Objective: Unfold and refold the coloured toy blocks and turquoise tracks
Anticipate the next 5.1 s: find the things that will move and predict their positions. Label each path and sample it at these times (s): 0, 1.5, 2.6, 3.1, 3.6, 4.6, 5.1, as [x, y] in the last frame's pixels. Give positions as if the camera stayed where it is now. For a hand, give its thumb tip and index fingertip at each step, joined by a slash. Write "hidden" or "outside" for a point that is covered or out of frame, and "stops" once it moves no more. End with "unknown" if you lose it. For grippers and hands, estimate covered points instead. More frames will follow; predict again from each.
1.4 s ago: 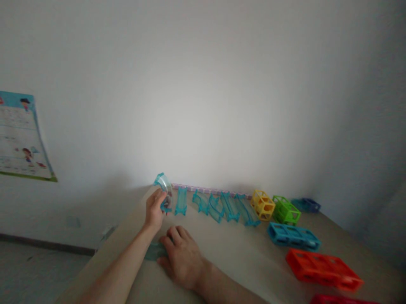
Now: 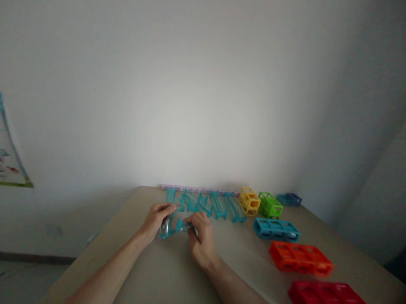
curved turquoise track: [166, 226] [183, 221] [183, 226] [184, 227] [168, 218] [171, 183] [152, 200]
curved turquoise track: [185, 226] [188, 232] [188, 236] [188, 235] [171, 222] [172, 185] [154, 201]
left hand: [176, 206]/[175, 214] [184, 220]/[186, 206] [184, 224]/[187, 206] [183, 222]/[185, 205] [171, 198]/[169, 200] [163, 196]/[161, 195] [150, 204]/[146, 203]
right hand: [191, 228]/[182, 226] [190, 217]/[189, 213] [190, 215]/[188, 217] [193, 214]/[190, 211] [180, 224]/[180, 225] [191, 217]/[191, 208] [188, 224]/[184, 215]

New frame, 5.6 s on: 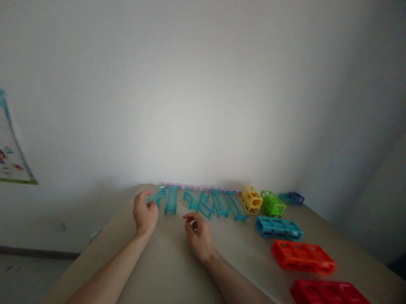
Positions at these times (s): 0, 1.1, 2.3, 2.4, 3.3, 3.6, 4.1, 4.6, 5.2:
purple and white snake puzzle: [202, 188] hidden [241, 199] [238, 202] [221, 203] [220, 201] [232, 195] [219, 199] [272, 226]
left hand: [154, 204]/[154, 196] [176, 217]/[179, 224] [193, 226]/[196, 230] [191, 225]/[196, 232] [191, 227]/[196, 241] [191, 222]/[199, 239] [191, 225]/[193, 239] [193, 231]/[196, 238] [198, 219]/[199, 225]

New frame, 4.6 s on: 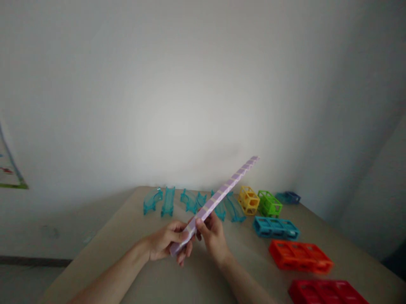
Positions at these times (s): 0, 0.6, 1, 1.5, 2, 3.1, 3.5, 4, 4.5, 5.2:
purple and white snake puzzle: [216, 199] [269, 226] [265, 229] [239, 219] [242, 232] [239, 232] [245, 223] [240, 233] [251, 234] [228, 245]
left hand: [190, 233]/[194, 240] [196, 221]/[196, 227] [191, 218]/[194, 212] [190, 225]/[196, 219] [188, 214]/[192, 211] [185, 219]/[189, 212] [188, 223]/[192, 222] [186, 212]/[190, 216] [184, 221]/[185, 220] [181, 212]/[182, 219]
right hand: [197, 218]/[199, 218] [198, 215]/[200, 219] [199, 216]/[201, 219] [208, 213]/[204, 218] [204, 214]/[198, 211] [202, 219]/[199, 219] [211, 209]/[203, 211] [204, 216]/[200, 217] [199, 221]/[196, 215] [191, 229]/[191, 218]

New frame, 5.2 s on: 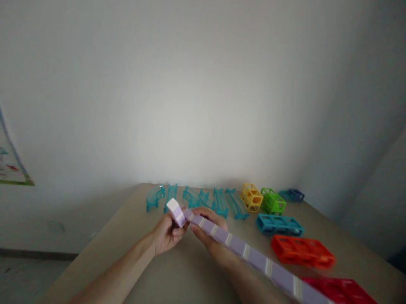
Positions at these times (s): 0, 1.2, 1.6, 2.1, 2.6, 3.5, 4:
purple and white snake puzzle: [232, 241] [241, 212] [250, 214] [243, 210] [220, 205] [211, 210] [212, 211]
left hand: [184, 209]/[184, 215] [189, 208]/[188, 221] [190, 209]/[193, 216] [188, 209]/[193, 217] [191, 215]/[193, 237] [192, 220]/[206, 244] [190, 221]/[201, 256]
right hand: [194, 225]/[194, 214] [203, 217]/[206, 210] [205, 211]/[209, 213] [205, 212]/[203, 212] [210, 210]/[208, 204] [208, 210]/[199, 206] [209, 218]/[198, 221]

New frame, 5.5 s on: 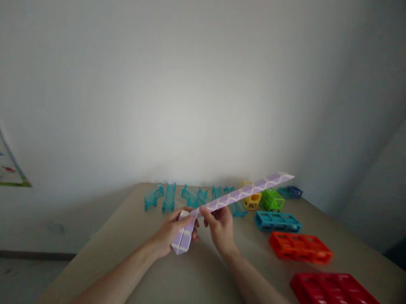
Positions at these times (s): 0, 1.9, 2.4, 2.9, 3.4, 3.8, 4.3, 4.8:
purple and white snake puzzle: [219, 203] [214, 216] [203, 233] [203, 209] [205, 216] [199, 220] stops
left hand: [194, 215]/[195, 213] [188, 209]/[190, 209] [185, 205]/[188, 208] [180, 200]/[180, 202] [200, 248]/[206, 226] [191, 233]/[199, 233] [188, 228]/[199, 229] [194, 230]/[200, 230]
right hand: [202, 206]/[208, 208] [199, 215]/[198, 215] [190, 225]/[189, 213] [204, 210]/[204, 204] [205, 206]/[207, 216] [203, 204]/[205, 219] [203, 205]/[203, 217] [200, 209]/[202, 218]

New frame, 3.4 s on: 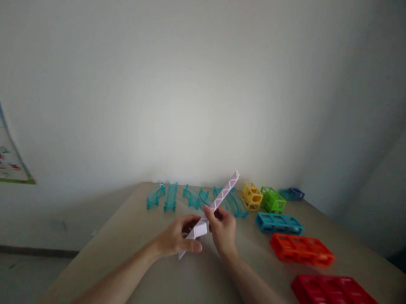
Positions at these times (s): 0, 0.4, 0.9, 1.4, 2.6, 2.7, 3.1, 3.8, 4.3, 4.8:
purple and white snake puzzle: [207, 216] [201, 220] [200, 221] [199, 221] [195, 217] [195, 217] [194, 218] [192, 239] [194, 235] [195, 228]
left hand: [202, 248]/[207, 226] [192, 232]/[201, 233] [190, 227]/[200, 229] [195, 230]/[201, 230] [184, 217]/[197, 209] [185, 217]/[197, 209] [182, 209]/[199, 209] [200, 230]/[200, 234] [198, 227]/[200, 226] unknown
right hand: [206, 206]/[208, 216] [204, 204]/[206, 219] [205, 205]/[204, 217] [201, 209]/[203, 218] [206, 207]/[206, 209] [205, 206]/[205, 210] [208, 207]/[207, 210] [199, 212]/[205, 214] [204, 211]/[204, 212] [200, 211]/[202, 214]

